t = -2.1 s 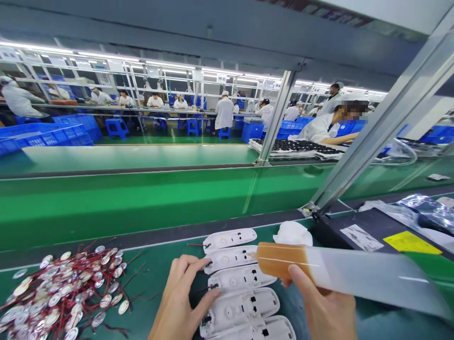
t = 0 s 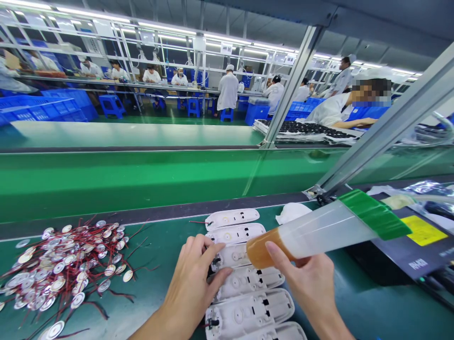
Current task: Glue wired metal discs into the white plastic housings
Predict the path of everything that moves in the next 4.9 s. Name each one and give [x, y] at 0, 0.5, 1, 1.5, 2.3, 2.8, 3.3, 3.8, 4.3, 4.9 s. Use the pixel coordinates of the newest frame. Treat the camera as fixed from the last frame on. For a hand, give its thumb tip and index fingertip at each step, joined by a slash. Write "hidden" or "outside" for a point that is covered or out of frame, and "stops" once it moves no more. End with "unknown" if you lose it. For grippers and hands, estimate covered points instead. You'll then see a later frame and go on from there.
large syringe of amber glue: [326, 229] [330, 232] [327, 230] [328, 237] [330, 249] [330, 245] [335, 248] [338, 245] [345, 266] [356, 296]
left hand: [222, 262]/[227, 245] [223, 262]/[227, 246] [223, 262]/[227, 245] [225, 294]/[225, 265] [225, 290]/[226, 268] [225, 289]/[226, 268] [225, 289]/[226, 268] [225, 289]/[226, 268] [222, 322]/[224, 288] [223, 329]/[227, 302]

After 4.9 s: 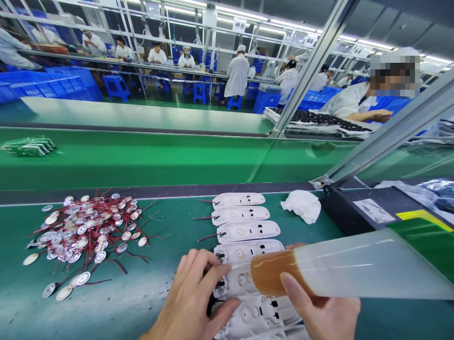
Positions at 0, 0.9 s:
large syringe of amber glue: [358, 267] [358, 258]

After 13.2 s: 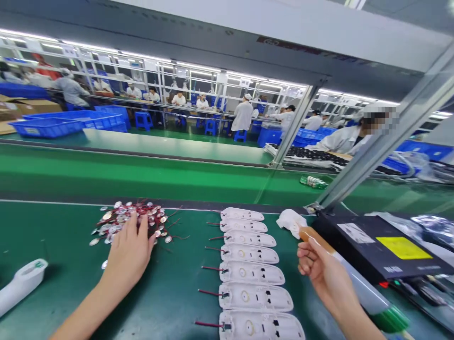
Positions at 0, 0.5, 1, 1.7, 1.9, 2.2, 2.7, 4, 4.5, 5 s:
metal disc with red and black wires: hidden hidden hidden [204, 254] [235, 251] [248, 289] [247, 298] hidden hidden [246, 295]
metal disc with red and black wires: hidden hidden hidden hidden hidden hidden hidden [196, 282] [223, 304] [251, 327]
left hand: [155, 232]/[149, 217] [167, 244]/[172, 243] [166, 239]/[168, 239] [175, 251]/[179, 253] [167, 252]/[173, 252] [167, 254]/[168, 257] [166, 252]/[162, 257] [194, 280]/[199, 285] [164, 247]/[162, 247] [165, 243]/[162, 244]
right hand: [303, 235]/[300, 243] [240, 229]/[239, 247] [205, 239]/[204, 250] [219, 244]/[215, 256] [245, 243]/[244, 250] [260, 272]/[258, 284] [261, 283]/[257, 294] [209, 277]/[206, 285] unknown

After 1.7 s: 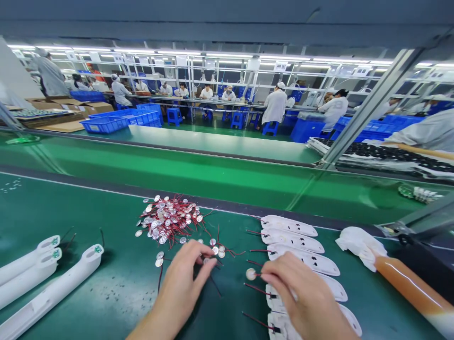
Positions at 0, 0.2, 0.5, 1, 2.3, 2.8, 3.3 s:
metal disc with red and black wires: [250, 274] [289, 277] [306, 330] [302, 338] hidden hidden [303, 337]
metal disc with red and black wires: hidden hidden hidden hidden [242, 308] outside outside
left hand: [214, 260]/[217, 261] [203, 256]/[208, 256] [203, 258]/[203, 261] [202, 257]/[198, 260] [238, 302]/[243, 309] [200, 250]/[197, 247] [203, 247]/[198, 246]
right hand: [272, 268]/[265, 280] [306, 272]/[302, 280] [325, 313]/[322, 328] [323, 326]/[318, 339] [265, 314]/[255, 316] unknown

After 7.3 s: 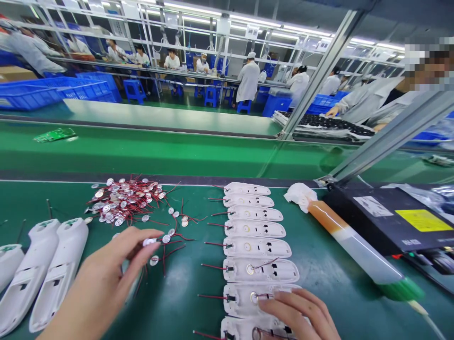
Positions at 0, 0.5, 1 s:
metal disc with red and black wires: [149, 243] [223, 283] [231, 284]
left hand: [159, 249]/[161, 238] [221, 281]/[229, 281] [214, 270]/[216, 264]

